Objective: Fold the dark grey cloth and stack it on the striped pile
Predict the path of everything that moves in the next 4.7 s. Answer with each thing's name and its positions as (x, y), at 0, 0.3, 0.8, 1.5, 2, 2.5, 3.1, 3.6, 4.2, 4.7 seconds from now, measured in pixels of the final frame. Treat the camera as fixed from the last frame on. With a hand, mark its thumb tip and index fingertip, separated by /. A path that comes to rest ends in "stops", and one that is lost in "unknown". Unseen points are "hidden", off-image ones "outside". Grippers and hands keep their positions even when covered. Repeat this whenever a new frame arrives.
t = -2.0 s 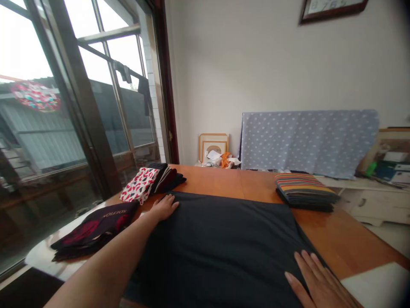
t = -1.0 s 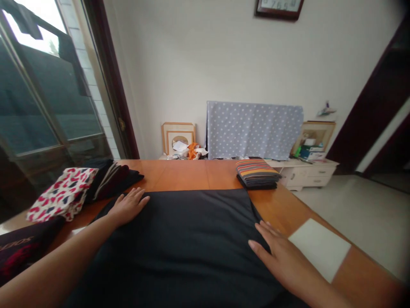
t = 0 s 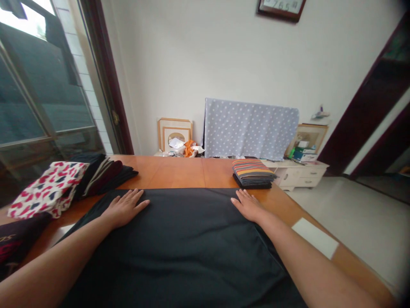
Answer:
left hand: (146, 204)/(145, 193) (143, 205)/(141, 193) (98, 273)/(109, 245) (82, 303)/(91, 262) (67, 301)/(76, 262) (106, 248)/(107, 230) (142, 209)/(139, 201) (162, 198)/(159, 190) (176, 202)/(175, 192) (142, 195)/(135, 191)
right hand: (232, 199)/(237, 192) (245, 208)/(246, 202) (252, 264)/(254, 236) (270, 288)/(254, 267) (269, 283)/(257, 261) (244, 241)/(246, 221) (226, 203)/(234, 195) (217, 195)/(224, 187) (190, 199)/(196, 189) (192, 203)/(198, 191)

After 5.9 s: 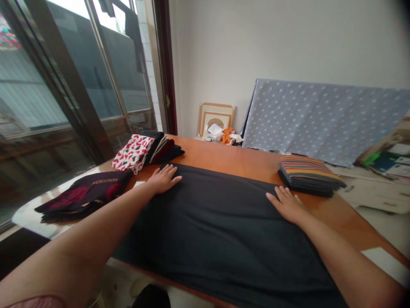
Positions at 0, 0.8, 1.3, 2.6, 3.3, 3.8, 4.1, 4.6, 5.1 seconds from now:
dark grey cloth: (221, 218) (221, 218) (221, 218) (217, 214) (218, 224) (213, 251) (212, 274) (208, 283) (194, 301)
right hand: (268, 196)/(277, 189) (285, 244)/(290, 225) (293, 258)/(298, 234) (277, 192)/(270, 178) (294, 200)/(289, 198) (337, 281)/(333, 274) outside/(351, 303) outside outside

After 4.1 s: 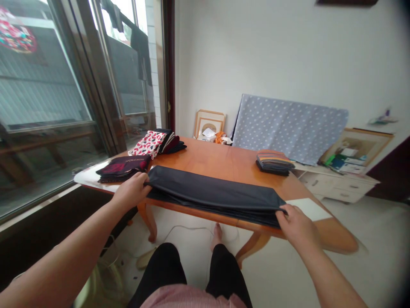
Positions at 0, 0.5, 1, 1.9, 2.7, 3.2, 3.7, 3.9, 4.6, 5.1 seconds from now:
left hand: (151, 186)/(148, 185) (152, 197)/(148, 194) (155, 183)/(151, 181) (174, 176)/(173, 172) (170, 180)/(169, 174) (189, 182)/(187, 172) (191, 182)/(188, 173) (195, 185)/(191, 176) stops
right hand: (281, 211)/(280, 209) (283, 225)/(278, 218) (297, 219)/(293, 212) (256, 194)/(255, 191) (254, 194)/(261, 188) (254, 194)/(261, 188) (253, 194)/(261, 188) (253, 194)/(260, 188) (244, 187)/(250, 181) (227, 189)/(235, 181)

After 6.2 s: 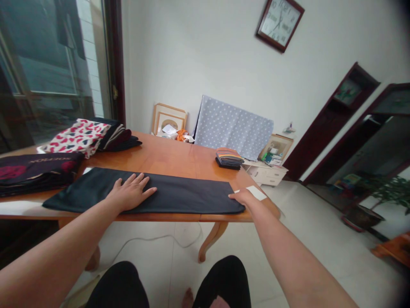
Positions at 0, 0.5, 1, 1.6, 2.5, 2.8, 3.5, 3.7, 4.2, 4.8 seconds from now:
dark grey cloth: (168, 193) (168, 194) (157, 198) (147, 197) (153, 195) stops
right hand: (229, 196)/(233, 196) (227, 194)/(226, 196) (210, 185)/(209, 182) (188, 194)/(189, 188) (181, 190)/(185, 182) (183, 188)/(186, 181) (190, 200)/(182, 195) (182, 198)/(183, 188) (197, 178)/(196, 177) (183, 201)/(185, 202)

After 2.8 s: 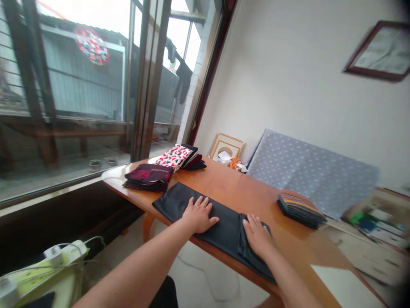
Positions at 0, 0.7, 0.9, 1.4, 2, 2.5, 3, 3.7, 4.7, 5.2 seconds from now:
dark grey cloth: (218, 227) (218, 227) (218, 227) (218, 227) (218, 227) (218, 227) (218, 227) (221, 224) (201, 215) (203, 216)
right hand: (244, 225)/(247, 217) (247, 242)/(238, 230) (241, 235)/(241, 223) (266, 221)/(262, 218) (249, 244)/(250, 246) (257, 229)/(250, 229) (234, 222)/(241, 213) (272, 252)/(279, 263) (236, 210)/(240, 216) (245, 221)/(246, 229)

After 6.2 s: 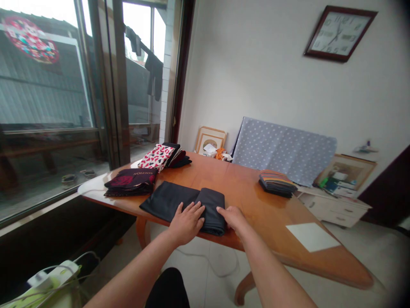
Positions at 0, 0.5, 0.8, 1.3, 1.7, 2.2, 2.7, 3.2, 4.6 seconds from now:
dark grey cloth: (187, 205) (211, 211) (212, 212) (212, 212) (212, 212) (219, 212) (217, 212) (226, 214) (232, 216)
left hand: (203, 220)/(206, 210) (203, 212)/(203, 207) (205, 207)/(204, 205) (223, 210)/(222, 208) (223, 194)/(222, 193) (233, 193)/(230, 193) (232, 191)/(228, 194) (254, 191)/(253, 195) (240, 211)/(238, 206)
right hand: (218, 209)/(222, 216) (242, 211)/(246, 216) (246, 208)/(246, 210) (252, 208)/(248, 209) (258, 226)/(254, 224) (236, 245)/(234, 248) (250, 228)/(244, 224) (251, 203)/(248, 202) (302, 208)/(301, 207)

